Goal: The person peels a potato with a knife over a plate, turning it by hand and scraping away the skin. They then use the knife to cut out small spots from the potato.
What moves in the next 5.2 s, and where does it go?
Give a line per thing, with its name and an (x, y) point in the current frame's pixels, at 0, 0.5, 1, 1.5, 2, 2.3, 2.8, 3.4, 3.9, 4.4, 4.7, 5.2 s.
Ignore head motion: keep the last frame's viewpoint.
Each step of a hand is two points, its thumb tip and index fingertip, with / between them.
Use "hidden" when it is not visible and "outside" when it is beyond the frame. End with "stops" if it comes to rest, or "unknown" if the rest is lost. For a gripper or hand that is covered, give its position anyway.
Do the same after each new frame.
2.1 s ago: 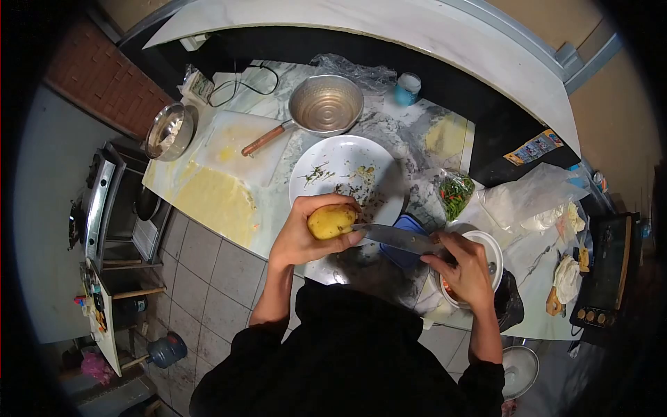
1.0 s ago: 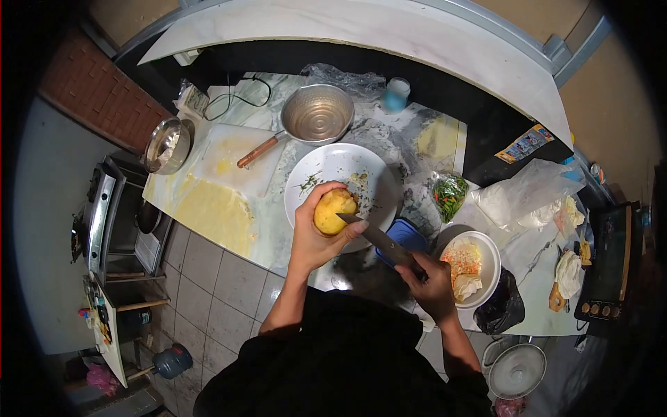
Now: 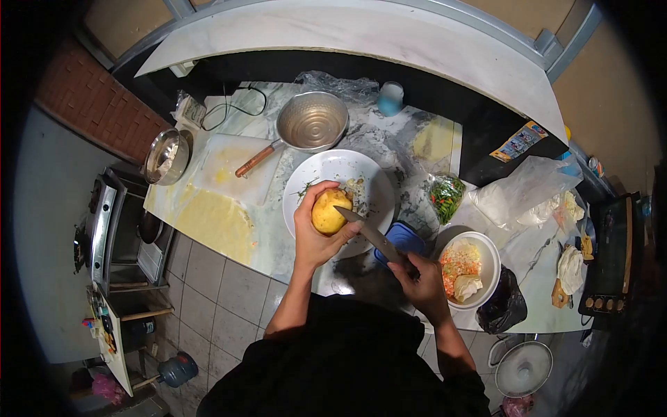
yellow potato: (330, 211) (328, 215) (327, 216) (331, 220) (330, 224) stops
left hand: (363, 223)/(338, 187) (356, 220)/(343, 194) (354, 218)/(340, 193) (355, 227)/(346, 199) (351, 222)/(337, 198) (364, 229)/(337, 191) (361, 242)/(341, 199) (361, 239)/(348, 203) (357, 233)/(347, 207) (361, 244)/(343, 198) (364, 249)/(344, 200) (362, 237)/(344, 202)
right hand: (393, 264)/(398, 263) (391, 264)/(399, 261) (391, 262)/(399, 259) (395, 266)/(405, 261) (393, 265)/(399, 255) (397, 265)/(402, 257) (399, 272)/(407, 258) stops

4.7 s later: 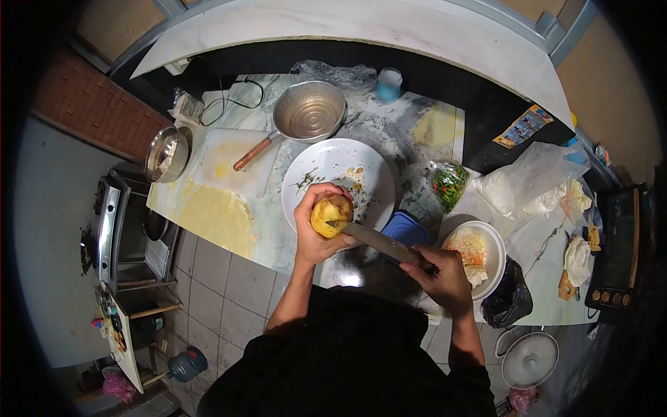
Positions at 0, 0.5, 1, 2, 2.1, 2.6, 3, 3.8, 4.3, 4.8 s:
yellow potato: (330, 215) (330, 216) (329, 221) (330, 221) (329, 221) (331, 204) (332, 201) (328, 201) (336, 199) (345, 216)
kitchen knife: (380, 242) (379, 239) (379, 244) (379, 233) (379, 233) (405, 201) (369, 225) (379, 213) (377, 204) (342, 189)
left hand: (360, 241)/(339, 191) (358, 229)/(339, 193) (358, 239)/(337, 197) (355, 218)/(331, 197) (351, 215)/(330, 196) (340, 216)/(330, 196) (348, 220)/(341, 186) (314, 185)/(334, 188) (318, 186)/(340, 191) (328, 195)/(349, 196)
right hand: (403, 268)/(412, 249) (401, 267)/(411, 248) (403, 269)/(413, 248) (396, 265)/(406, 247) (396, 261)/(405, 246) (417, 234)/(419, 239) (390, 249)/(396, 255) (388, 262)/(387, 246) (388, 236)/(388, 237) (354, 219)/(360, 217)

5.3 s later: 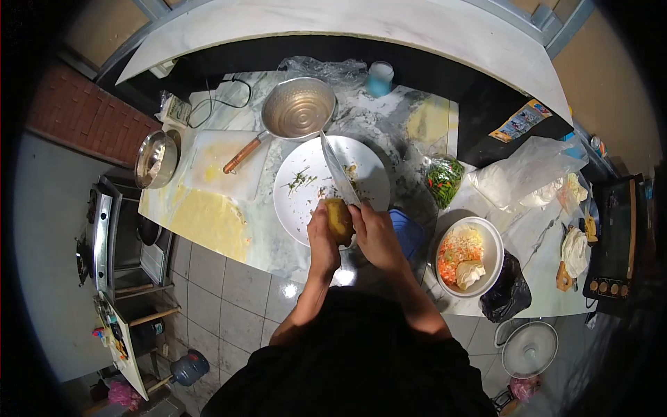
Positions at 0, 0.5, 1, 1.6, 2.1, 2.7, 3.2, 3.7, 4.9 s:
right hand: (349, 210)/(354, 212) (342, 211)/(348, 212) (346, 217)/(353, 219) (352, 206)/(362, 211) (353, 210)/(359, 212) (354, 203)/(361, 207) (346, 213)/(355, 217) (347, 217)/(357, 222) (338, 217)/(344, 226)

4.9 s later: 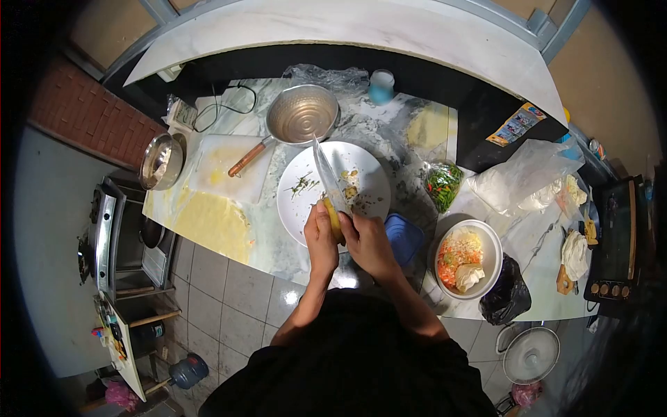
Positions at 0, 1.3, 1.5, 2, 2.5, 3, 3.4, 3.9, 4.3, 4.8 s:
yellow potato: (333, 219) (338, 221) (338, 228) (337, 222) (340, 222) stops
kitchen knife: (331, 186) (345, 181) (328, 191) (354, 175) (337, 182) (321, 189) (325, 189) (338, 179) (335, 180) (328, 183)
right hand: (339, 219)/(345, 228) (354, 214)/(361, 225) (341, 220)/(350, 227) (357, 203)/(361, 214) (351, 210)/(361, 219) (343, 217)/(356, 224) (344, 217)/(353, 223) (347, 212)/(356, 218) (346, 214)/(356, 221) (346, 206)/(357, 216)

